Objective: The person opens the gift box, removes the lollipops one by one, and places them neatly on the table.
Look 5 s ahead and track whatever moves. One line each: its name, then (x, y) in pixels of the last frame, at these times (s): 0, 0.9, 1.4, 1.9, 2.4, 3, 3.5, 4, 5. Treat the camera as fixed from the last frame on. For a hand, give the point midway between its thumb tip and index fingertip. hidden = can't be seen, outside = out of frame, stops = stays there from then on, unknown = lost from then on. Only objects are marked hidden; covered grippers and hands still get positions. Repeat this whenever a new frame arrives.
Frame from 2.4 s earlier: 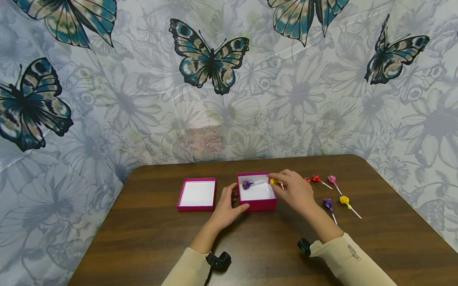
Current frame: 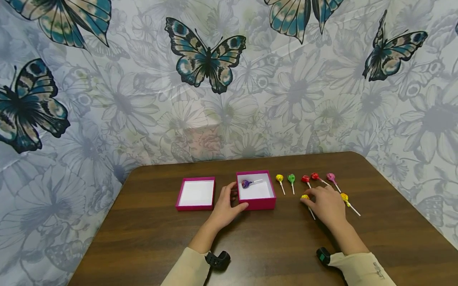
right hand: (305, 199) (307, 198) (308, 194) (305, 192) (288, 188) (258, 188) (251, 185) (247, 185) (244, 186)

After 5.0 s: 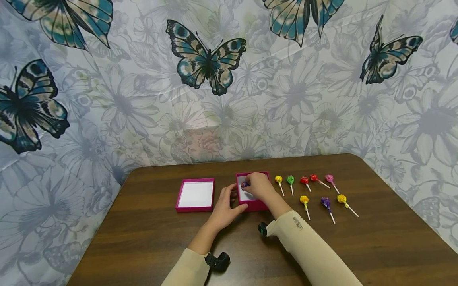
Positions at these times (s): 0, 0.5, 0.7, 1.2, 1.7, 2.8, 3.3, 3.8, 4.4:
purple lollipop: (245, 185) (244, 188) (244, 187) (243, 188) (244, 185) (245, 179) (250, 178) (264, 177) (282, 185)
right hand: (243, 187) (242, 191) (242, 191) (241, 190) (241, 187) (242, 178) (247, 179) (261, 179) (281, 187)

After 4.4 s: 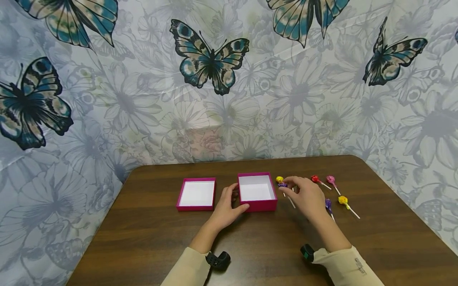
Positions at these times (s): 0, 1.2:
purple lollipop: (283, 185) (289, 199)
right hand: (283, 187) (288, 204)

